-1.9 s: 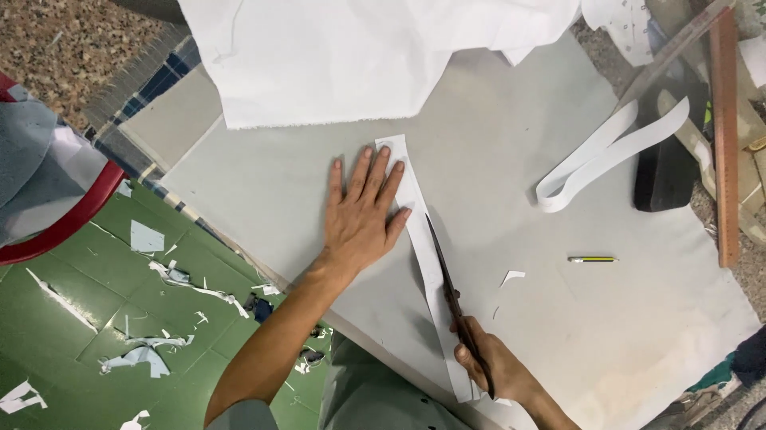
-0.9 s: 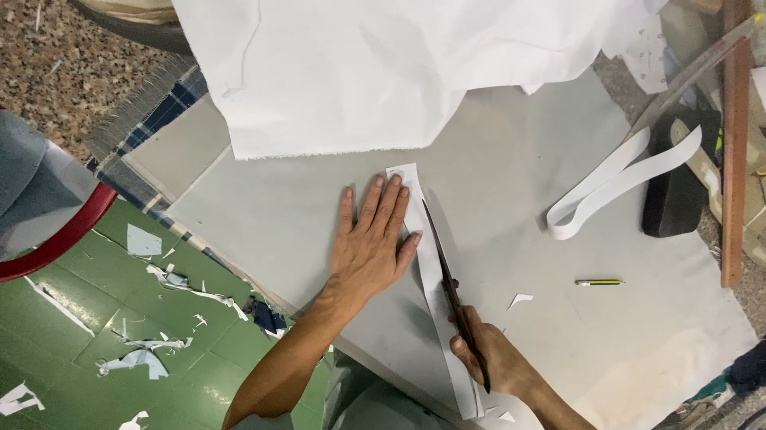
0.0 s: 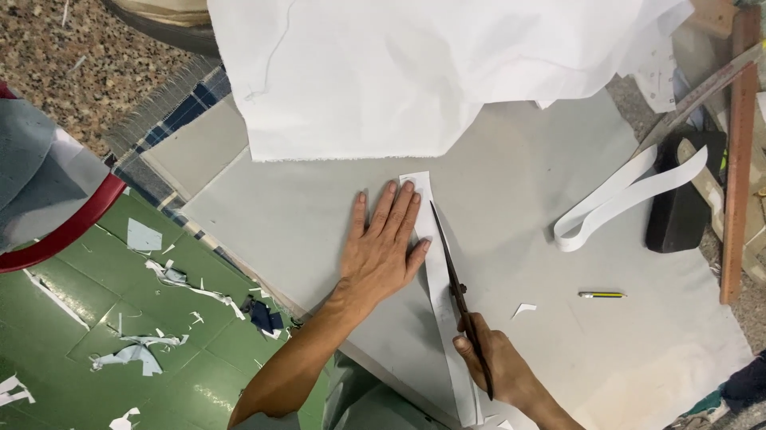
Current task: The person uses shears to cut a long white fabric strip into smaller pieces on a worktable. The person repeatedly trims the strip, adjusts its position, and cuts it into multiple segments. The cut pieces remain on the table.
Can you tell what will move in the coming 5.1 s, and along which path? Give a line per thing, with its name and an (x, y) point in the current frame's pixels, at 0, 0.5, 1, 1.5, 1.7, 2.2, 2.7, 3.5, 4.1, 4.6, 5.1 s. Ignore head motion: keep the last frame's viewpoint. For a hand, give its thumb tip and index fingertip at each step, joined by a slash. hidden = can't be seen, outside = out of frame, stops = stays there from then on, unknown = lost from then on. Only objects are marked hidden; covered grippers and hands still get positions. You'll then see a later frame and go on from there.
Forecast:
large dark tailor's shears: (458, 294) (451, 269) (501, 277) (611, 426) outside outside outside outside outside outside outside
long white fabric strip: (442, 295) (438, 295) (445, 306) (443, 310) (446, 313) (469, 387) outside (515, 414) outside outside outside
thin white fabric trimming: hidden hidden (461, 274) (486, 368) outside hidden hidden hidden hidden hidden hidden
left hand: (430, 241)/(419, 192) (430, 243)/(419, 192) (442, 259)/(419, 192) (545, 383)/(543, 330) outside outside outside outside outside outside outside
right hand: (458, 337)/(460, 339) (450, 314)/(449, 312) (484, 313)/(476, 317) outside outside outside outside outside outside outside outside

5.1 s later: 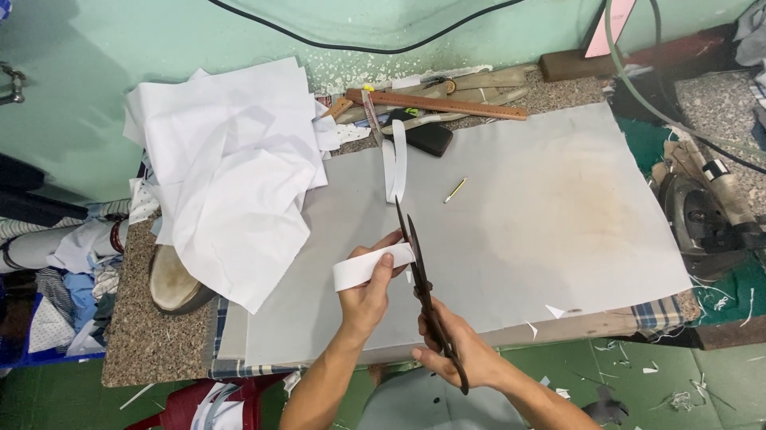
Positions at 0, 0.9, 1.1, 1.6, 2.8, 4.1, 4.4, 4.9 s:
large dark tailor's shears: (423, 290) (425, 288) (425, 288) (428, 290) (433, 295) (441, 297) stops
long white fabric strip: (352, 271) (350, 264) (349, 264) (350, 266) (347, 265) (345, 253) stops
right hand: (413, 351)/(409, 297) (413, 341)/(419, 319) (412, 342)/(420, 321) (418, 341)/(423, 325) (427, 342)/(432, 330) (443, 340)/(447, 328) (444, 340)/(449, 330) (447, 342)/(451, 333)

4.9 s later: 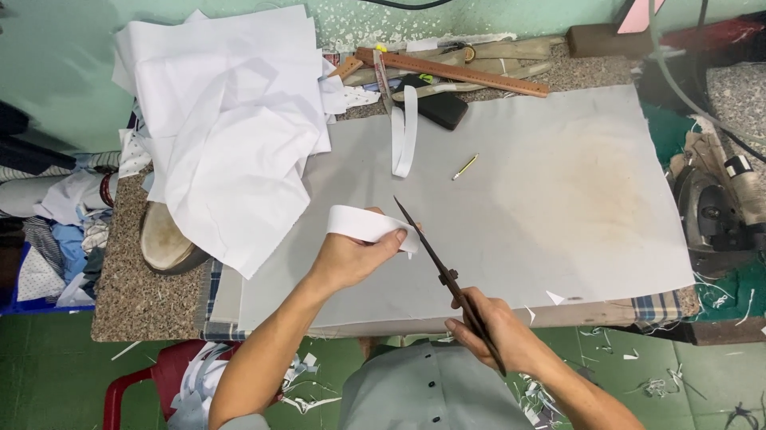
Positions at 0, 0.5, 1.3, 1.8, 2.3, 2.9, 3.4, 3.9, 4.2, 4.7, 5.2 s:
large dark tailor's shears: (449, 281) (450, 282) (453, 285) (453, 284) (484, 234) (478, 246) (471, 207) (429, 266) (425, 274) stops
long white fabric strip: (347, 221) (347, 217) (349, 212) (350, 211) (382, 237) (372, 251) (429, 276) (407, 240) (397, 233) stops
left hand: (400, 233)/(388, 244) (400, 236)/(395, 244) (402, 237)/(385, 246) (400, 238)/(382, 244) (443, 272)/(431, 271) (367, 230)/(360, 205) (432, 288)/(435, 273) (396, 232)/(398, 243) (382, 216)/(386, 223) (383, 216)/(388, 222) (379, 219)/(383, 227)
right hand: (449, 322)/(454, 313) (453, 322)/(458, 317) (458, 324)/(465, 319) (457, 325)/(465, 318) (453, 299)/(465, 272) (463, 293)/(479, 278) (439, 270)/(460, 248) (439, 342)/(412, 282) (428, 337)/(415, 305) (420, 327)/(420, 305) (420, 320)/(424, 309)

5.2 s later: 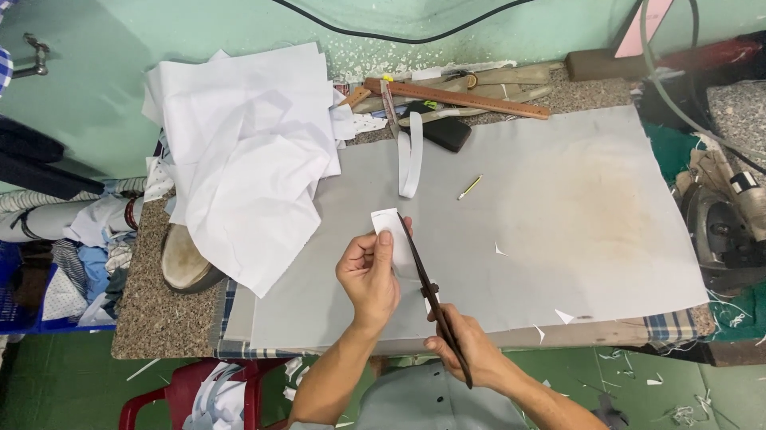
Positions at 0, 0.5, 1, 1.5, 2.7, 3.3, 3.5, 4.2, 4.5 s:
long white fabric strip: (399, 250) (398, 251) (405, 260) (407, 262) (413, 263) (413, 265) (414, 266) (416, 270) (418, 272)
left hand: (383, 237)/(388, 245) (383, 236)/(391, 241) (394, 246)/(395, 260) (396, 249)/(397, 261) (403, 255)/(404, 264) stops
right hand: (426, 336)/(429, 325) (426, 338)/(430, 328) (421, 345)/(420, 321) (421, 341)/(424, 324) (417, 352)/(416, 307) (421, 339)/(426, 321) (421, 338)/(428, 323) (429, 338)/(437, 325) (433, 337)/(440, 322)

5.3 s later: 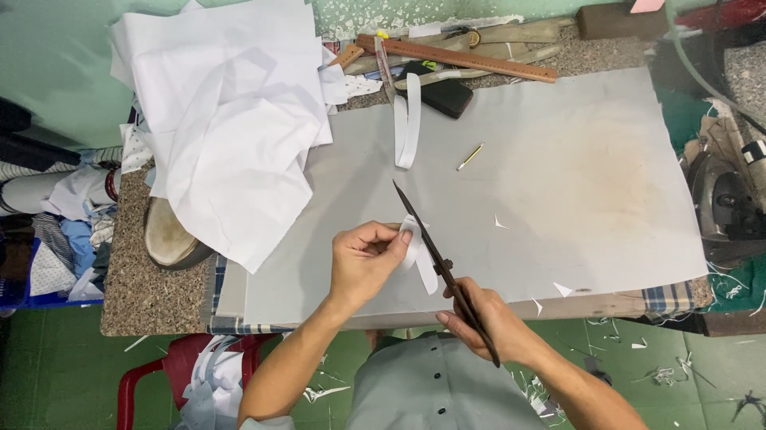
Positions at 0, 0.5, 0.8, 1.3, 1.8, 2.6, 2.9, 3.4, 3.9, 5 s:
large dark tailor's shears: (444, 270) (445, 271) (445, 271) (444, 271) (443, 270) (531, 115) (425, 80) (496, 236) (500, 246) (508, 246)
long white fabric strip: (415, 252) (414, 251) (413, 251) (409, 251) (406, 249) (455, 233) (438, 193) (445, 235) stops
left hand: (407, 235)/(406, 245) (407, 237)/(403, 246) (407, 235)/(402, 246) (404, 235)/(397, 246) (402, 233)/(394, 246) (414, 229)/(485, 208) (480, 276)/(489, 286) (383, 273)/(385, 276) (478, 296)/(473, 263) (479, 300)/(476, 264)
right hand: (440, 315)/(447, 303) (442, 315)/(450, 304) (443, 316)/(450, 304) (445, 315)/(450, 304) (445, 313)/(450, 303) (452, 198)/(485, 169) (410, 85)/(420, 58) (483, 264)/(498, 251) (488, 274)/(505, 265) (490, 278)/(502, 275)

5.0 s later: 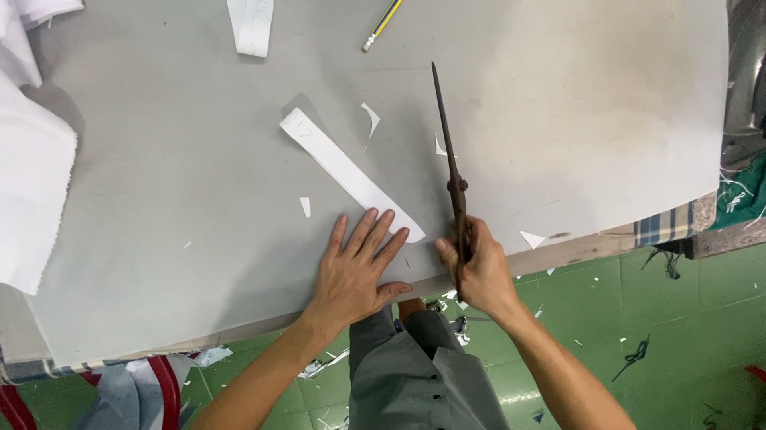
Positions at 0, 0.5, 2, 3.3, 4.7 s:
large dark tailor's shears: (457, 186) (501, 334) (477, 309) (475, 296) (440, 178)
right hand: (431, 245)/(449, 230) (515, 396)/(512, 370) (486, 359)/(486, 363) (485, 350)/(483, 338) (417, 237)/(454, 220)

